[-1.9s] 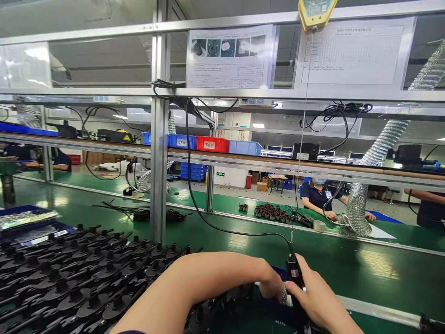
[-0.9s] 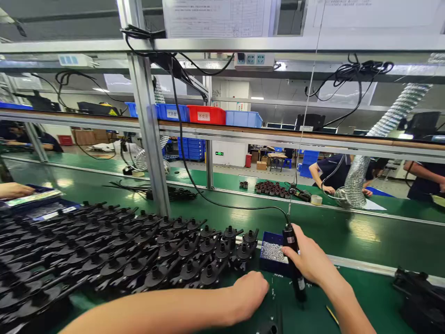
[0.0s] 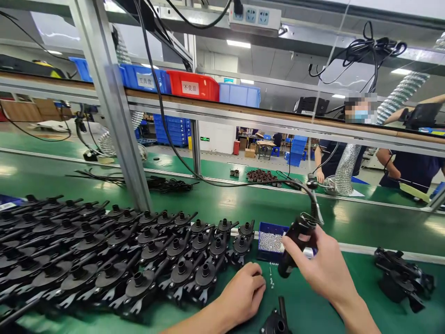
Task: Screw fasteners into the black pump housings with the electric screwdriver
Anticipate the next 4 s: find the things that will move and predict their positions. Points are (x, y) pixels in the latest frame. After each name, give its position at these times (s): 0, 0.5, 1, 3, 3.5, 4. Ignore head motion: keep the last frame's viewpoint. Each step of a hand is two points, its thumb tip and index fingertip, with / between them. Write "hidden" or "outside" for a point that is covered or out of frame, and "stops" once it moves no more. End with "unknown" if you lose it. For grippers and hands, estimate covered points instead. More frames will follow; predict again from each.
black electric screwdriver: (296, 246) (300, 256) (291, 275) (289, 269) stops
handful of small silver screws: (266, 281) (255, 271) (255, 271) (255, 271) (255, 271) hidden
left hand: (262, 286)/(265, 295) (257, 296)/(262, 301) outside/(258, 331) unknown
right hand: (285, 235)/(294, 242) (290, 246)/(301, 254) (284, 266)/(287, 258) (275, 255)/(282, 251) (271, 254)/(277, 250) (273, 257)/(278, 248)

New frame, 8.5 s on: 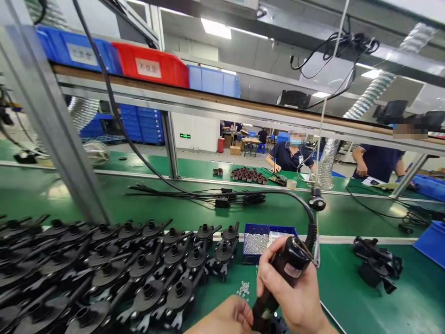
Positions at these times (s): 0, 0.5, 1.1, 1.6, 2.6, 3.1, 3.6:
black electric screwdriver: (280, 281) (275, 280) (273, 286) (272, 284) (281, 283) (273, 288) (280, 299)
black pump housing: (273, 327) outside outside outside outside stops
left hand: outside/(247, 328) outside/(250, 325) outside/(255, 333) outside/(253, 328) (243, 301)/(248, 302) (250, 300)/(254, 290) (250, 322)/(248, 333)
right hand: (263, 262)/(269, 256) (261, 269)/(268, 263) (254, 269)/(261, 266) (255, 268)/(262, 263) (262, 265)/(269, 260) (253, 275)/(259, 269) (261, 288)/(265, 282)

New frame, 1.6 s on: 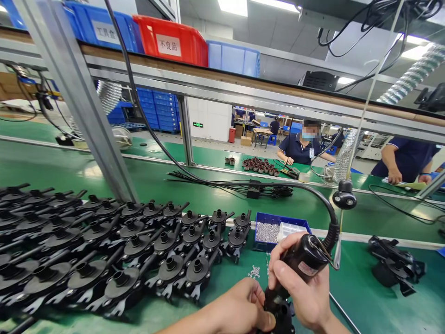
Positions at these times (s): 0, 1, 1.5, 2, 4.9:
black electric screwdriver: (293, 274) (303, 274) (294, 278) (303, 289) (295, 284)
black pump housing: (280, 321) (273, 320) (273, 320) (273, 320) outside
left hand: (273, 331)/(264, 309) (255, 284)/(260, 285) (261, 284)/(265, 275) (263, 303)/(261, 312) (272, 329)/(263, 311)
right hand: (276, 256)/(281, 252) (284, 254)/(288, 250) (274, 263)/(277, 257) (284, 276)/(286, 271) (274, 274)/(279, 265)

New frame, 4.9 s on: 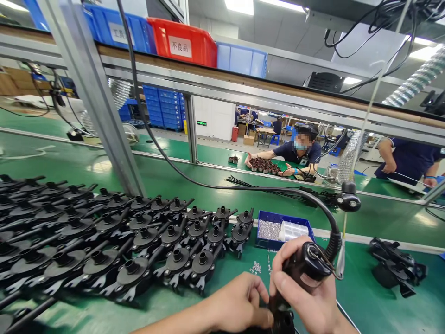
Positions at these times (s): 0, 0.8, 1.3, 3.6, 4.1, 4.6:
black electric screwdriver: (297, 277) (312, 283) (307, 269) (298, 259) (297, 261) (292, 259)
left hand: (272, 322)/(264, 305) (239, 278)/(245, 280) (238, 279)/(244, 281) unknown
right hand: (277, 267)/(282, 259) (296, 259)/(305, 255) (292, 245)/(300, 246) (285, 239)/(292, 236) (285, 242)/(292, 239) (276, 244)/(282, 238)

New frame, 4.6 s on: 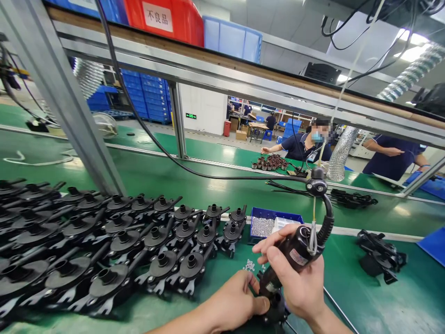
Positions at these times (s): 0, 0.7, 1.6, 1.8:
black electric screwdriver: (289, 261) (312, 264) (297, 281) (284, 267)
black pump housing: hidden (269, 314) (249, 298) (251, 298)
right hand: (271, 245)/(278, 238) (299, 247)/(307, 242) (268, 291)/(275, 285) (260, 257)/(265, 251)

